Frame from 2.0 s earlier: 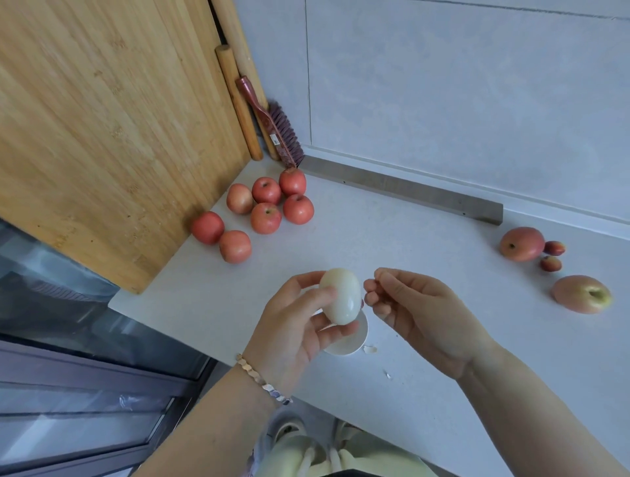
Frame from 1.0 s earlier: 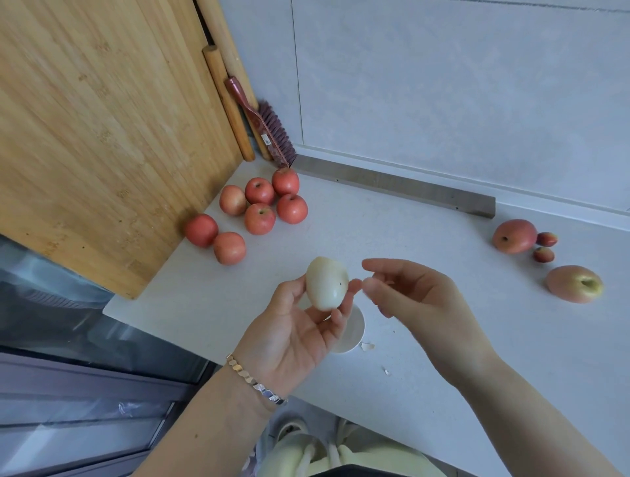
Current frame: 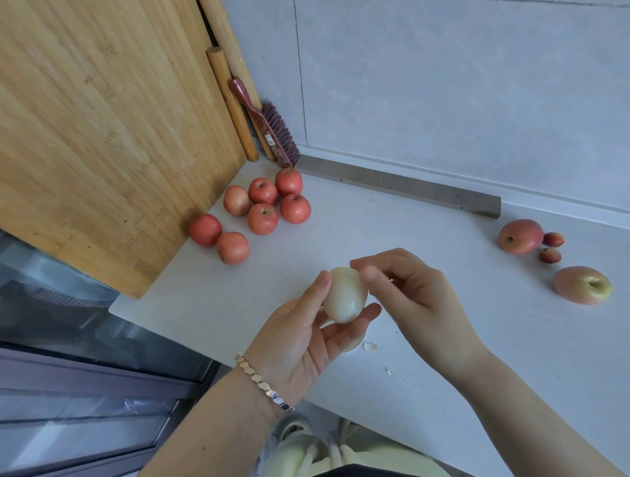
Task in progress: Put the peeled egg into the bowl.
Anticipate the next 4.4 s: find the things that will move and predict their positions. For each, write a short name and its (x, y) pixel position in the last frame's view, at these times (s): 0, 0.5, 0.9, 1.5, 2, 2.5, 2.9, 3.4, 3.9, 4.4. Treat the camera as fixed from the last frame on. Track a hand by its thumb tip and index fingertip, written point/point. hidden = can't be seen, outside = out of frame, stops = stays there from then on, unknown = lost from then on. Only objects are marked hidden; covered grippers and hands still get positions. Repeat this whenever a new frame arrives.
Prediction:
peeled egg: (345, 294) (352, 303) (353, 303) (353, 297) (354, 294) (349, 295) (352, 299) (354, 306) (355, 313) (344, 308)
left hand: (333, 273)/(361, 283) (346, 285)/(369, 287) (350, 296)/(353, 284) (354, 296)/(353, 279) (347, 296)/(351, 276) (356, 310)/(347, 277) (356, 308)/(353, 282) (356, 314)/(356, 287) (351, 304)/(358, 293) (330, 287)/(360, 286)
right hand: (348, 273)/(343, 272) (353, 274)/(353, 282) (380, 265)/(382, 278) (359, 290)/(355, 283) (410, 246)/(399, 281) (386, 274)/(373, 278) (356, 307)/(354, 282) (374, 261)/(363, 285) (354, 291)/(348, 297) (382, 265)/(360, 266)

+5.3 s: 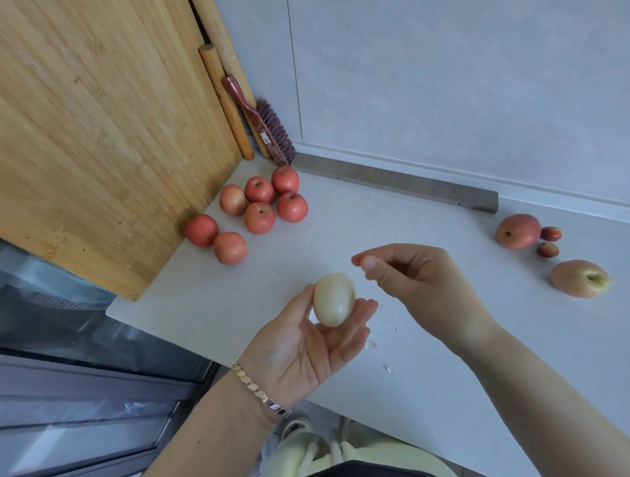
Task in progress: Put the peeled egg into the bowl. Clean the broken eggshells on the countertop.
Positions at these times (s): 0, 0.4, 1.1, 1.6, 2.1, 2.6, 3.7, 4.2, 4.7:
peeled egg: (334, 300) (343, 308) (349, 324) (344, 317) (336, 311) stops
left hand: (324, 281)/(362, 293) (329, 288)/(364, 305) (349, 326)/(349, 305) (343, 305)/(344, 294) (323, 315)/(331, 310) (324, 323)/(335, 319) (322, 317)/(333, 314) (317, 313)/(326, 309) (307, 316)/(316, 312)
right hand: (357, 259)/(350, 263) (348, 270)/(351, 292) (398, 326)/(399, 329) (363, 341)/(369, 333) (413, 351)/(398, 348) (390, 368)/(393, 372) (401, 329)/(399, 334) (389, 307)/(383, 314) (396, 299)/(399, 302)

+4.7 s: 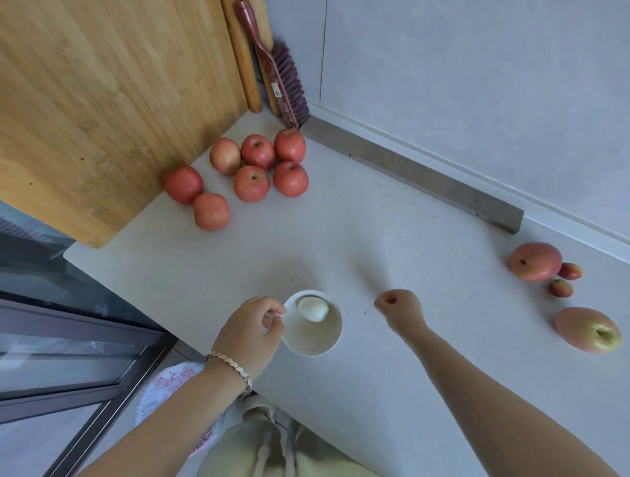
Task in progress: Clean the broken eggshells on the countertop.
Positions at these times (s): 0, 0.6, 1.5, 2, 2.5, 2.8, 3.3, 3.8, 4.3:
left hand: (276, 313)/(287, 312) (281, 317)/(290, 315) (243, 327)/(252, 324) (57, 417)/(61, 411) (32, 476)/(41, 467) outside/(45, 467) (41, 456)/(51, 424) (74, 431)/(85, 431) (68, 467)/(79, 452)
right hand: (381, 307)/(383, 314) (376, 314)/(370, 315) (341, 291)/(341, 290) (123, 396)/(122, 414) (126, 413)/(116, 418) (108, 426)/(119, 413) (114, 397)/(87, 428) (92, 438)/(92, 443) (122, 460)/(120, 424)

